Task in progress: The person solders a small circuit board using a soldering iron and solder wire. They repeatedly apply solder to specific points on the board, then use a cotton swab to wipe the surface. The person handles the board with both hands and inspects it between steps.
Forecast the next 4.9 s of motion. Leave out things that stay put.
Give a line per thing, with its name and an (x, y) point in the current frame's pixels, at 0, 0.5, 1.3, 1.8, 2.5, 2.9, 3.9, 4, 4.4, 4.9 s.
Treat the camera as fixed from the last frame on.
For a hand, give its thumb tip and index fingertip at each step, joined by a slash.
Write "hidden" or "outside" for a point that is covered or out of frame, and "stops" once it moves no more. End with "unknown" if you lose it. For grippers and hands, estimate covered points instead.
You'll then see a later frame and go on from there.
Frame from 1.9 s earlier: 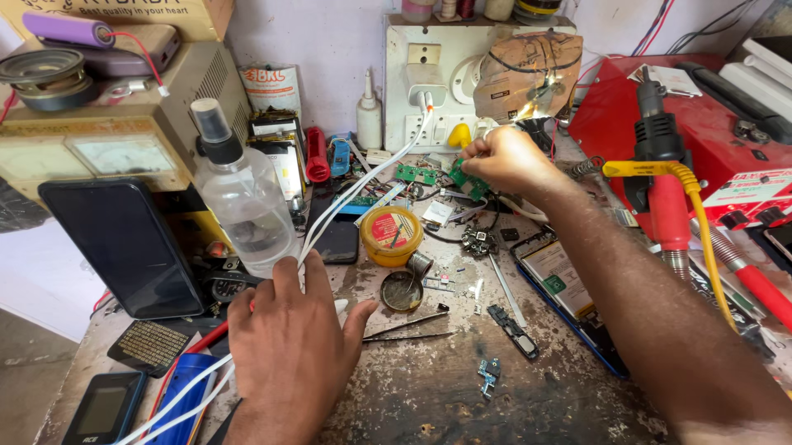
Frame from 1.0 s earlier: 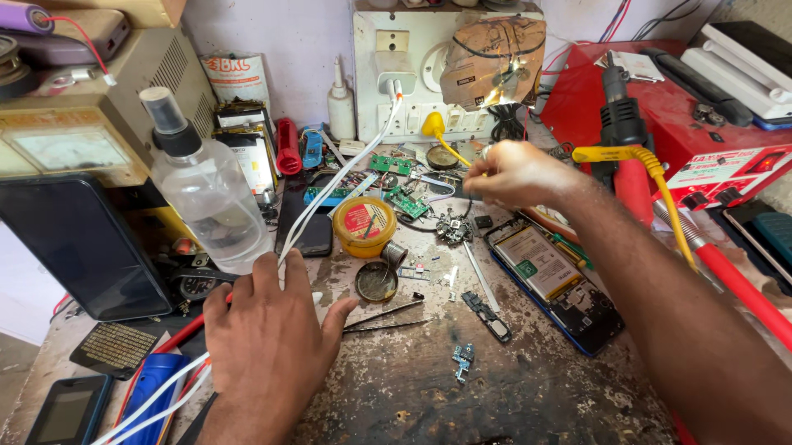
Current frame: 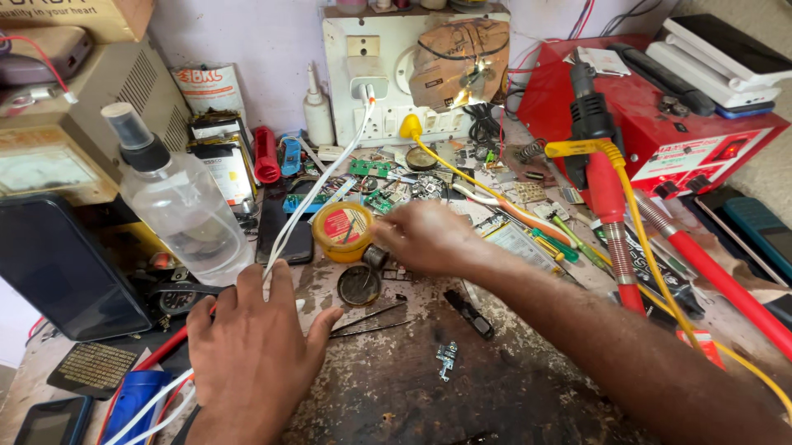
translucent white wire spool: hidden hidden hidden hidden hidden hidden outside (447, 56) (326, 264) (325, 274)
yellow and black spool: hidden outside outside outside outside outside outside (516, 8) (417, 148) outside
left hand: (334, 314)/(276, 259) (335, 318)/(283, 260) (347, 308)/(299, 246) (353, 296)/(329, 257) (360, 295)/(335, 259) (357, 297)/(332, 254) (344, 295)/(309, 242) (356, 307)/(306, 228) (319, 279)/(294, 230) (318, 275)/(311, 242)
right hand: (376, 231)/(391, 226) (432, 163)/(473, 139) (474, 240)/(468, 214) outside outside (460, 15)/outside outside (483, 40)/(458, 15) (398, 176)/(384, 158) outside

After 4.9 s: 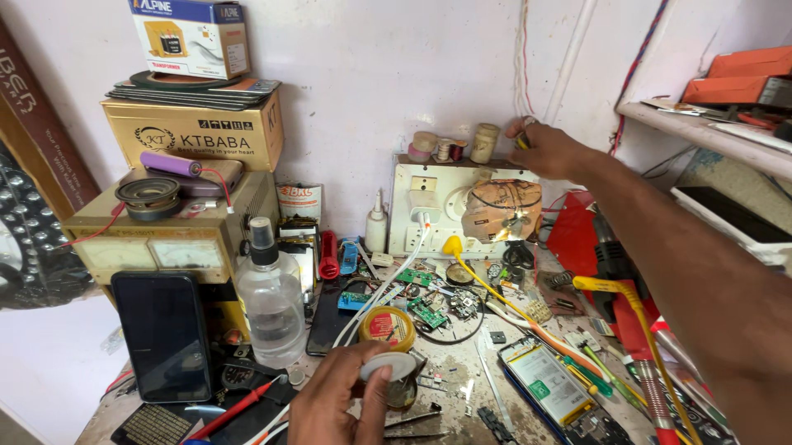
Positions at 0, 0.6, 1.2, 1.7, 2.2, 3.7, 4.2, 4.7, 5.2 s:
translucent white wire spool: (389, 367) (387, 364) (367, 376) (425, 422) hidden (407, 401) (388, 391) (388, 396) hidden
yellow and black spool: (523, 141) (509, 154) (515, 163) (515, 163) hidden hidden hidden hidden hidden
left hand: (383, 367)/(381, 338) (383, 365)/(365, 341) (377, 377)/(383, 343) (437, 431)/(453, 411) outside (439, 398)/(432, 392) (408, 390)/(396, 387) (412, 398)/(407, 394) (400, 401)/(392, 396)
right hand: (504, 154)/(505, 135) (482, 168)/(512, 136) (519, 156)/(515, 132) outside outside (485, 439)/(486, 416) (424, 413)/(424, 387) (430, 399)/(431, 388) (436, 403)/(435, 384)

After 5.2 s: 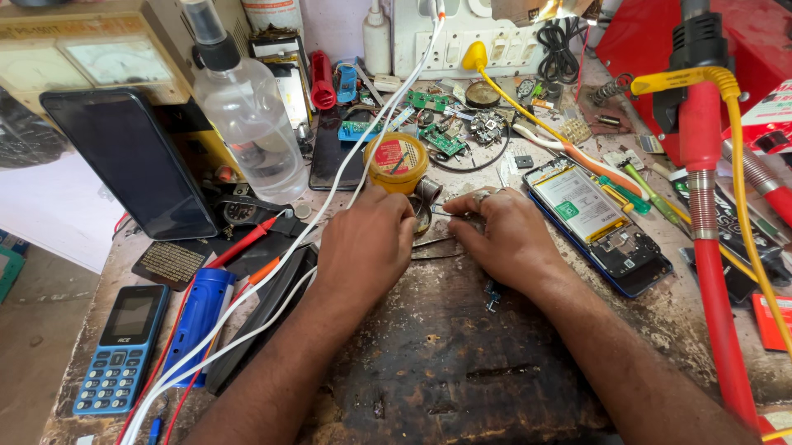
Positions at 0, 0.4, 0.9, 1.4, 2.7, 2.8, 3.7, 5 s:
right hand: (452, 225)/(451, 206) (441, 235)/(441, 211) (436, 236)/(438, 213) (437, 236)/(437, 212) (444, 243)/(425, 230) (445, 240)/(426, 227) (448, 241)/(426, 227) (450, 236)/(432, 220)

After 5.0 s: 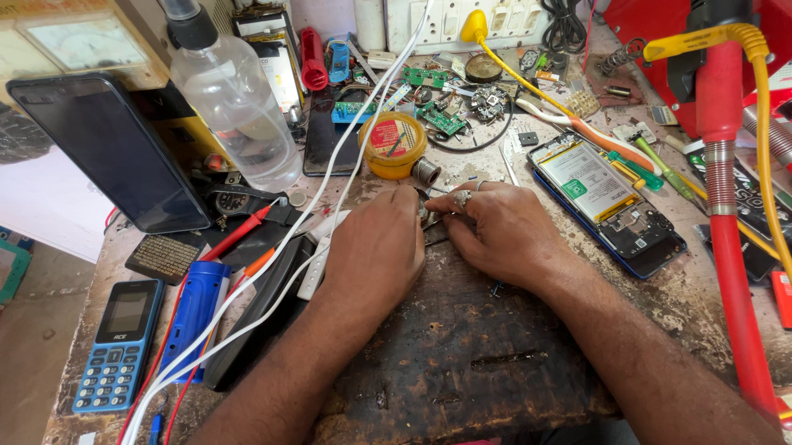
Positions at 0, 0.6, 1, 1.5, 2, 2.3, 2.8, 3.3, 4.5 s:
yellow soldering iron: (682, 43) (682, 43) (682, 43) (686, 38) outside (789, 280) (756, 352) (749, 356) (700, 340)
left hand: (413, 221)/(405, 213) (420, 185)/(414, 181) (495, 268)/(508, 254) (502, 290)/(494, 278) (484, 283)/(478, 268) (491, 285)/(484, 277) (484, 283)/(483, 275) (480, 288)/(483, 283) (473, 294)/(478, 288)
right hand: (450, 221)/(431, 204) (520, 161)/(517, 130) (675, 105)/(750, 82) (660, 39)/(686, 24) outside/(785, 254) outside/(786, 343) outside outside/(783, 370) (772, 362)/(737, 346)

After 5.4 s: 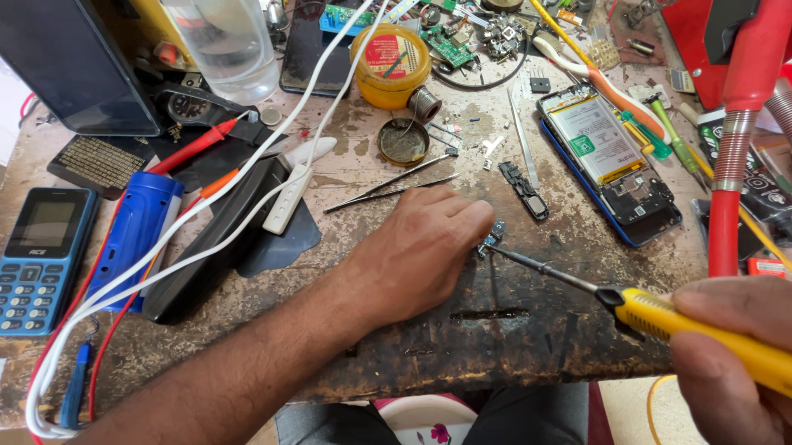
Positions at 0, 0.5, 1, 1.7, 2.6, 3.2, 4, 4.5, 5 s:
yellow soldering iron: (656, 315) (649, 283) (655, 284) (644, 283) (638, 285) (630, 278) (659, 289) (647, 281) (650, 278)
right hand: (689, 331)/(703, 308) (690, 291)/(695, 262) (703, 285)/(701, 258) (677, 292)/(689, 258) (671, 297)/(685, 262) (663, 282)/(678, 250) (696, 292)/(702, 269) (688, 282)/(698, 258) (700, 283)/(700, 260)

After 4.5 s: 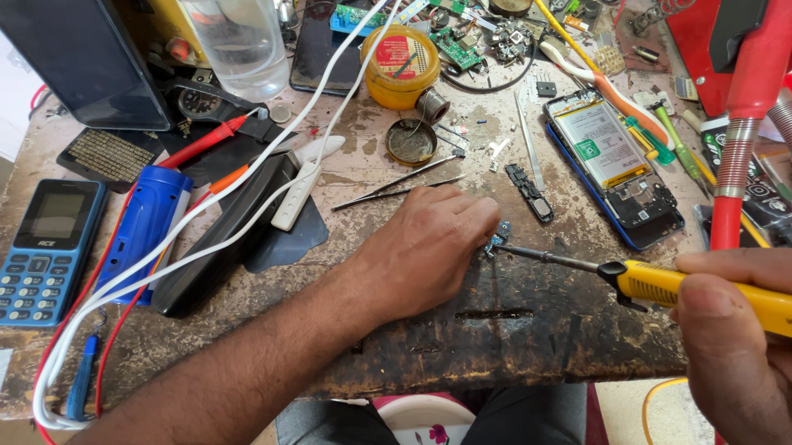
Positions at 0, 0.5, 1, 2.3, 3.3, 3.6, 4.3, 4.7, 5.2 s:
yellow soldering iron: (653, 283) (656, 280) (779, 308) outside outside stops
beige cloth rag: hidden hidden hidden hidden outside outside (550, 198) (548, 201) (541, 201)
left hand: (473, 240)/(482, 237) (482, 238)/(482, 230) (491, 207)/(485, 170) (494, 207)/(485, 188) (496, 196)/(484, 184) (499, 188)/(489, 185) (525, 224)/(527, 171) (535, 256)/(533, 173) (549, 271)/(537, 163)
right hand: (695, 284)/(703, 262) (706, 286)/(706, 263) outside/(772, 322) outside outside outside (531, 218)/(526, 195) (591, 223)/(548, 204) (567, 233)/(560, 221)

